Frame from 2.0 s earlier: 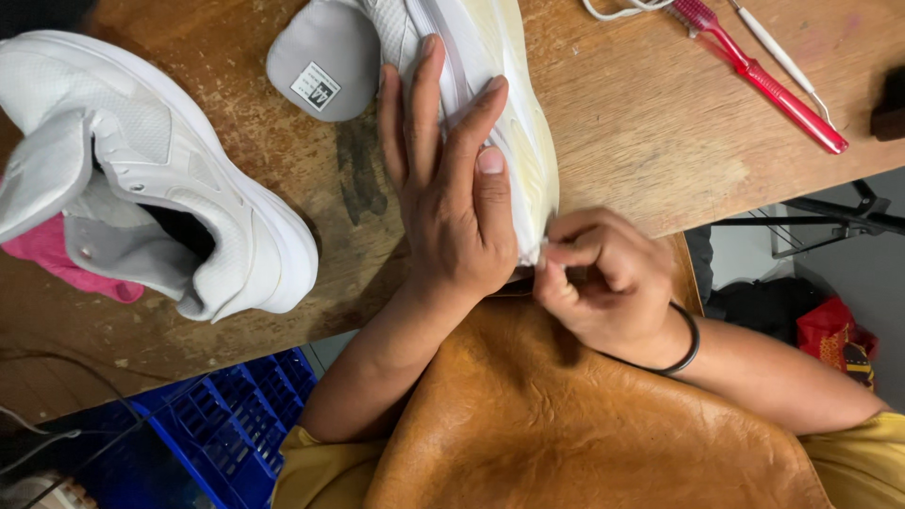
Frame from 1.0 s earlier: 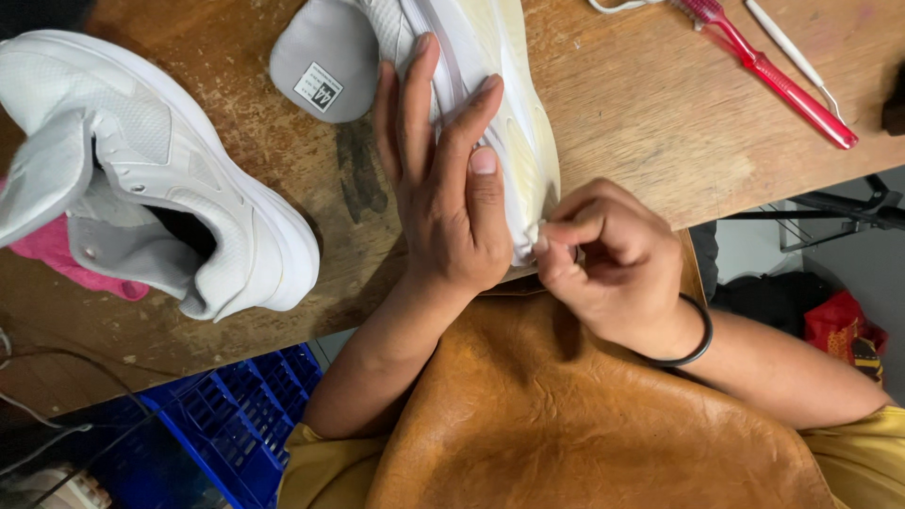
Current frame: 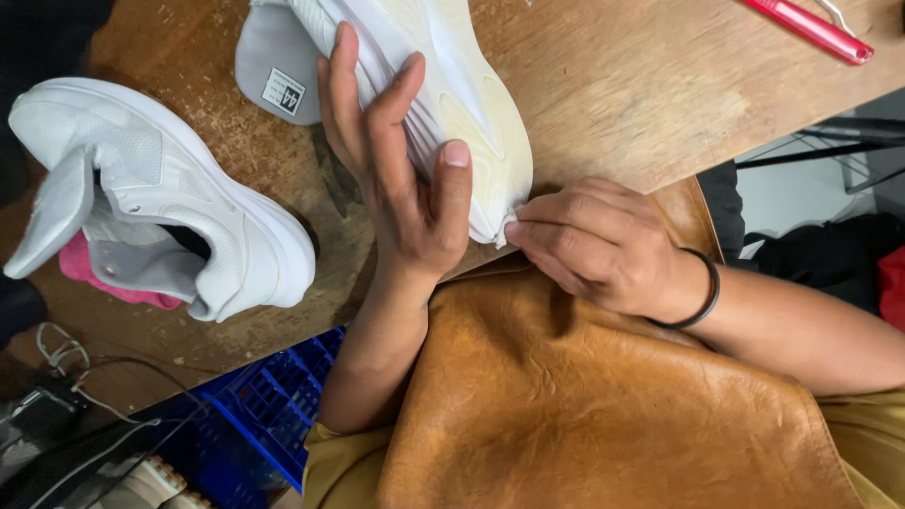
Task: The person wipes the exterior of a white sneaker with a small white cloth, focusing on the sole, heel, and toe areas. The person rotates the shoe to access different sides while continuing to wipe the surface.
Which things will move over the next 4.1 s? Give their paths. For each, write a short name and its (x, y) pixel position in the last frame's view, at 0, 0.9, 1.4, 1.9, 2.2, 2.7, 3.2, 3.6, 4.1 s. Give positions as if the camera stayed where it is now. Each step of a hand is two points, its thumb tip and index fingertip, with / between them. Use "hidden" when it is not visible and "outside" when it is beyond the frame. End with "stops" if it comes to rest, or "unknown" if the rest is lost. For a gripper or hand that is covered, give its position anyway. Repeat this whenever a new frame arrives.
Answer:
white sneaker: (417, 68) (411, 49) (401, 43) (396, 39) (396, 38) (392, 39) (379, 40) (372, 34) (366, 23)
small white cloth: (506, 226) (488, 255) (509, 179) (497, 197) (496, 189) (481, 206) (469, 162) (460, 170) (442, 145)
left hand: (457, 159)/(423, 76) (465, 169)/(418, 77) (458, 165)/(414, 77) (452, 168)/(408, 80) (453, 168)/(410, 81) (451, 167)/(412, 81) (440, 169)/(407, 82) (424, 160)/(405, 84) (396, 157)/(401, 79)
right hand: (519, 247)/(515, 238) (514, 278)/(491, 268) (537, 185)/(515, 187) (540, 231)/(501, 214) (527, 193)/(499, 198) (524, 233)/(487, 220) (495, 187)/(475, 195) (485, 188)/(472, 194) (473, 170)/(457, 173)

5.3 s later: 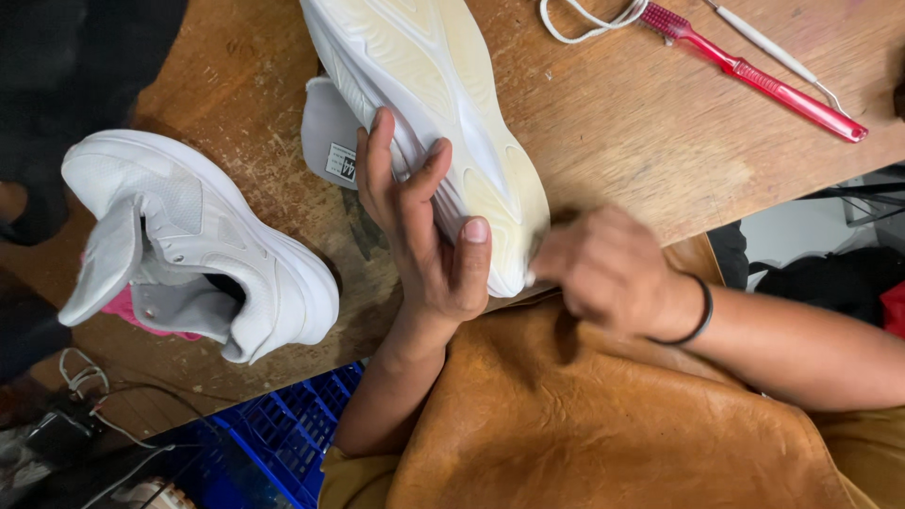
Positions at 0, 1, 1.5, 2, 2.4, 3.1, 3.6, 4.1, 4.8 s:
white sneaker: (428, 120) (449, 170) (456, 168) (474, 185) (475, 181) (486, 187) (485, 189) (467, 194) (471, 183)
small white cloth: (530, 273) (546, 197) (553, 207) (545, 227) (525, 305) (513, 335) (520, 283) (519, 242) (519, 308)
left hand: (478, 236)/(452, 158) (526, 323)/(434, 216) (421, 255)/(414, 197) (475, 291)/(411, 214) (474, 277)/(418, 201) (486, 271)/(441, 186) (486, 274)/(476, 278) (485, 274)/(467, 205) (480, 255)/(448, 164)
right hand: (568, 298)/(537, 278) (560, 187)/(558, 203) (561, 207)/(560, 198) (562, 237)/(566, 237) (560, 334)/(534, 323) (523, 382)/(511, 365) (546, 265)/(523, 310) (536, 231)/(529, 248) (559, 333)/(529, 323)

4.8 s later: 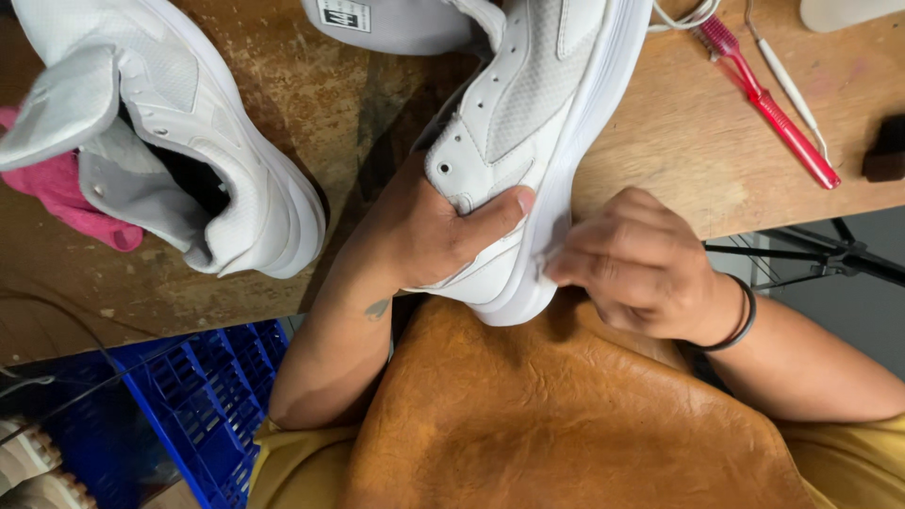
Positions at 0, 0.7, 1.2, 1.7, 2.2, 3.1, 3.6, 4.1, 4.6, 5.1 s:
white sneaker: (537, 120) (533, 107) (496, 110) (497, 108) (519, 117) (488, 199) (519, 247) (519, 241) (514, 240) (504, 241)
small white cloth: (546, 260) (555, 192) (542, 236) (537, 221) (562, 113) (671, 169) (592, 205) (546, 268) (519, 287) (535, 253)
left hand: (528, 195)/(514, 98) (511, 197)/(509, 114) (488, 186)/(493, 113) (489, 187)/(488, 113) (513, 195)/(513, 119) (471, 270)/(476, 173) (489, 340)/(500, 254) (481, 336)/(485, 228) (477, 333)/(475, 214) (464, 327)/(471, 214)
right hand: (585, 288)/(550, 279) (584, 194)/(560, 201) (564, 225)/(545, 241) (564, 216)/(539, 226) (576, 122)/(570, 122) (685, 174)/(674, 186) (608, 218)/(601, 223) (567, 311)/(560, 280) (514, 315)/(517, 316) (567, 326)/(544, 277)

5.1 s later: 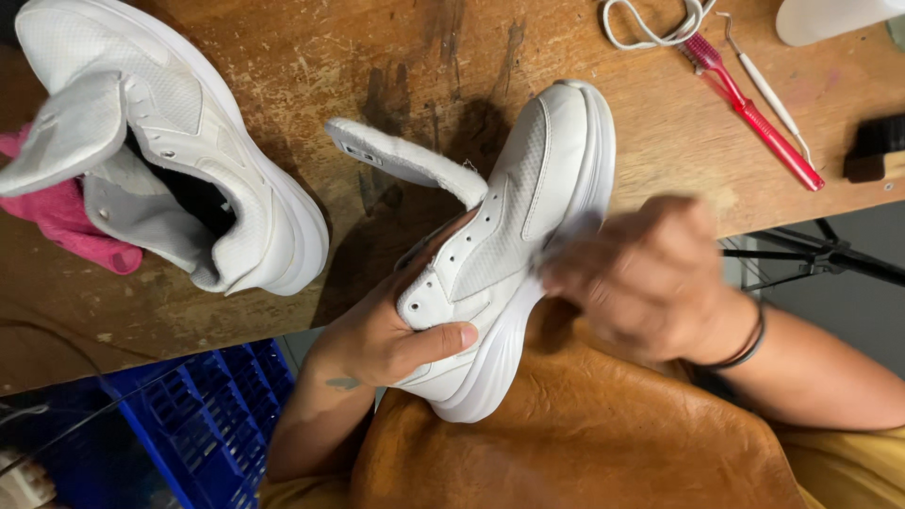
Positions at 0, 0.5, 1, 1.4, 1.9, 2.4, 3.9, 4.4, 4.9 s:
white sneaker: (509, 252) (506, 251) (494, 250) (480, 249) (479, 245) (482, 252) (496, 264) (485, 263) (480, 264)
small white cloth: (542, 263) (572, 221) (566, 215) (542, 240) (561, 201) (573, 195) (593, 134) (570, 127) (559, 133)
left hand: (472, 337)/(476, 227) (468, 336)/(475, 226) (458, 335)/(475, 218) (453, 329)/(466, 201) (447, 319)/(464, 218) (451, 320)/(477, 251) (469, 327)/(490, 252) (459, 318)/(480, 248) (455, 319)/(473, 245)
right hand: (577, 332)/(551, 286) (592, 230)/(586, 241) (575, 236)/(572, 234) (584, 255)/(544, 254) (586, 221)/(568, 227) (599, 218)/(575, 223) (611, 127)/(605, 148) (590, 124)/(581, 149) (575, 128)/(568, 154)

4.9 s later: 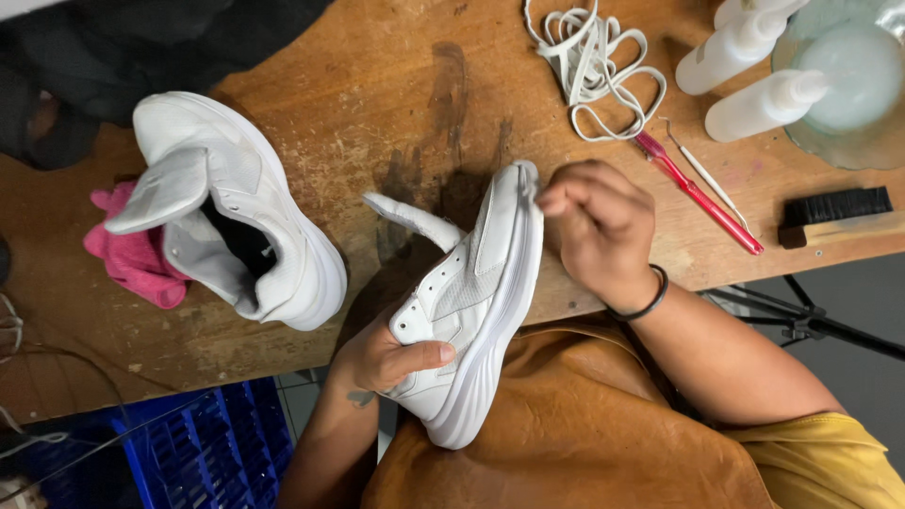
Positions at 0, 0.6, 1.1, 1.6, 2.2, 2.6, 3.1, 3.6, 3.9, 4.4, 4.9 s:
white sneaker: (475, 304) (459, 298) (461, 304) (478, 294) (509, 279) (517, 288) (508, 288) (521, 276) (519, 276) (514, 279) (514, 289)
small white cloth: (534, 201) (510, 177) (515, 199) (577, 189) (746, 138) (609, 214) (601, 214) (605, 204) (587, 230) (563, 270) (591, 234)
left hand: (452, 351)/(469, 288) (440, 346)/(455, 288) (439, 350)/(454, 296) (460, 359)/(452, 259) (481, 357)/(473, 254) (486, 356)/(493, 254) (567, 304)/(603, 190) (560, 250)/(591, 185) (554, 254)/(597, 186) (556, 254)/(595, 188) (561, 255)/(589, 185)
right hand: (546, 197)/(543, 216) (522, 179)/(520, 194) (527, 201)/(522, 212) (582, 191)/(588, 198) (765, 153)/(763, 143) (627, 228)/(626, 226) (621, 225)/(606, 228) (631, 206)/(608, 209) (605, 236)/(588, 232) (580, 301)/(563, 287) (640, 246)/(594, 249)

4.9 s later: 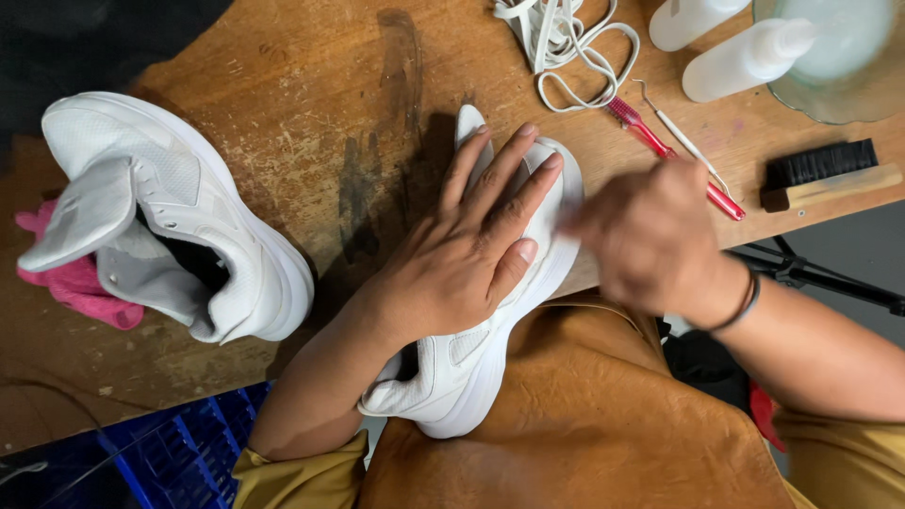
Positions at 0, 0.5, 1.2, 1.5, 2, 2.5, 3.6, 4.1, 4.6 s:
white sneaker: (485, 290) (483, 300) (458, 314) (463, 306) (468, 303) (469, 309) stops
small white cloth: (561, 226) (564, 150) (537, 267) (535, 245) (534, 237) (529, 262) (528, 246) (525, 274) (532, 231)
left hand: (532, 249)/(556, 173) (533, 261)/(559, 182) (520, 307)/(510, 206) (520, 313)/(509, 215) (514, 310)/(497, 216) (523, 326)/(503, 230) stops
right hand: (613, 238)/(566, 241) (575, 152)/(570, 162) (569, 282)/(544, 279) (572, 272)/(539, 266) (568, 238)/(541, 253) (565, 289)/(536, 281) (548, 242)/(537, 251) (551, 294)/(530, 288) (561, 246)/(540, 253)

